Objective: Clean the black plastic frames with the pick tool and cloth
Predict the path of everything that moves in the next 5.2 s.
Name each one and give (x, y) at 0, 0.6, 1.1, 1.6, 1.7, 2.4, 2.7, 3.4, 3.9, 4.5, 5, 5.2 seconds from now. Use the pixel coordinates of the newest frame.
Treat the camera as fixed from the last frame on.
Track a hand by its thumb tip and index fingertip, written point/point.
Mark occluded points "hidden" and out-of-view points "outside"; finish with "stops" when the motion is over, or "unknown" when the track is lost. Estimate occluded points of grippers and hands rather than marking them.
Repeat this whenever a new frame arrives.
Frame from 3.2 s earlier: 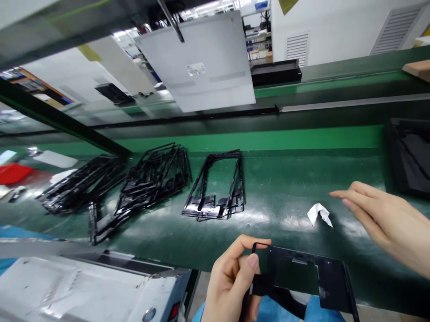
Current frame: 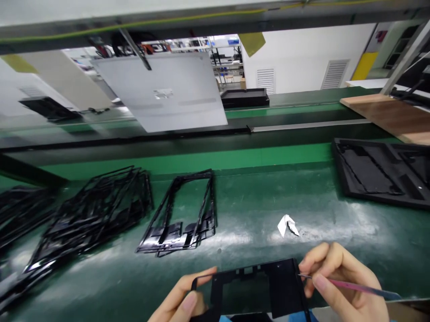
black plastic frame: hidden (233, 288) (237, 240) (251, 210) (252, 213) (248, 215) (243, 224) (231, 230) (237, 229) (235, 230) stops
pink metal pick tool: (349, 286) (329, 255) (292, 224) (301, 214) (302, 215) (303, 217) (297, 221) (294, 229) stops
right hand: (316, 273)/(319, 288) (305, 249)/(293, 244) (276, 226)/(270, 241) (286, 211)/(281, 227) (286, 213)/(281, 228) (287, 213)/(282, 231) (282, 218)/(278, 237) (279, 228)/(274, 249) (280, 226)/(276, 247) (280, 228)/(276, 253) (280, 229)/(277, 256) (279, 227)/(276, 251)

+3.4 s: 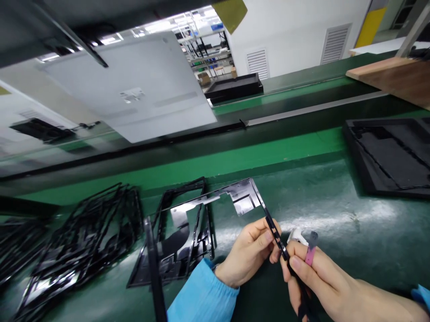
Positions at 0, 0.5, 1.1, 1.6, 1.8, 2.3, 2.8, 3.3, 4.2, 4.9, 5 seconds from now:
black plastic frame: (225, 267) (234, 263) (231, 265) (230, 266) (228, 268) (245, 266) (246, 268) (245, 270) (259, 270) outside outside
pink metal pick tool: (310, 255) (309, 255) (309, 256) (308, 258) (309, 257) (310, 256) (310, 251) (310, 246) (310, 246) (292, 282) (289, 298)
left hand: (274, 231)/(275, 241) (276, 237)/(275, 243) (272, 235)/(273, 242) (262, 218)/(257, 240) (263, 221)/(265, 238) (273, 240)/(275, 245) (272, 238)/(274, 246) (272, 238)/(273, 246) (275, 239)/(270, 249) unknown
right hand: (290, 258)/(286, 282) (291, 255)/(288, 278) (291, 257)/(289, 287) (291, 258)/(290, 289) (290, 255)/(289, 283) (291, 254)/(296, 291) (291, 252)/(294, 286) (292, 247)/(293, 278) (294, 248)/(296, 280) (301, 296)/(318, 321) (298, 312)/outside

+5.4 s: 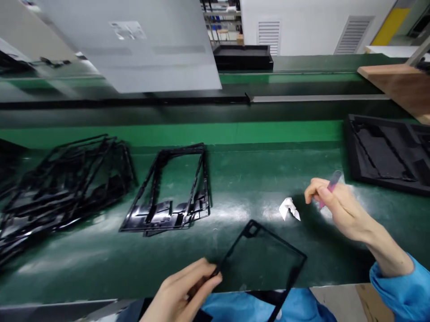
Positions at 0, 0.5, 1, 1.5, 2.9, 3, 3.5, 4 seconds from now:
black plastic frame: (252, 279) (250, 243) stops
pink metal pick tool: (328, 191) (316, 190) (318, 207) (307, 209) hidden hidden (251, 210) (245, 228)
small white cloth: (289, 208) (289, 208) (277, 206) (276, 211) (246, 210) (248, 209) (240, 209) (235, 223)
left hand: (221, 276)/(219, 280) (262, 223)/(260, 212) (280, 196)/(279, 197) (270, 204)/(277, 212) (235, 296)/(243, 267) (238, 297)/(247, 269) (245, 313)/(239, 273) outside/(236, 265)
right hand: (312, 187)/(306, 206) (310, 188)/(306, 194) (306, 208)/(303, 204) (295, 212)/(291, 208) (252, 206)/(232, 202) (259, 202)/(236, 201) (250, 210)/(242, 218) (240, 224)/(241, 236)

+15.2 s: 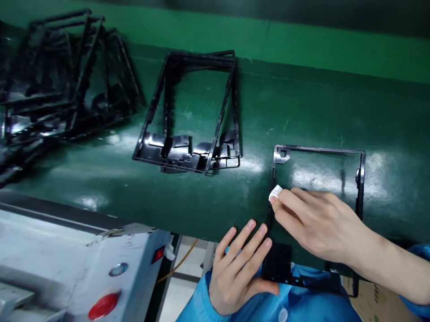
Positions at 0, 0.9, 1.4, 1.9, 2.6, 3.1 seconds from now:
small white cloth: (275, 192) (277, 188) (275, 199) (274, 222) (279, 206) (282, 196)
left hand: (279, 292)/(270, 241) (279, 285)/(272, 242) (278, 285)/(272, 244) (279, 288)/(270, 241) (257, 261)/(270, 251) (255, 263)/(275, 248)
right hand: (283, 210)/(282, 215) (290, 200)/(278, 197) (289, 219)/(275, 209) (289, 251)/(277, 243) unknown

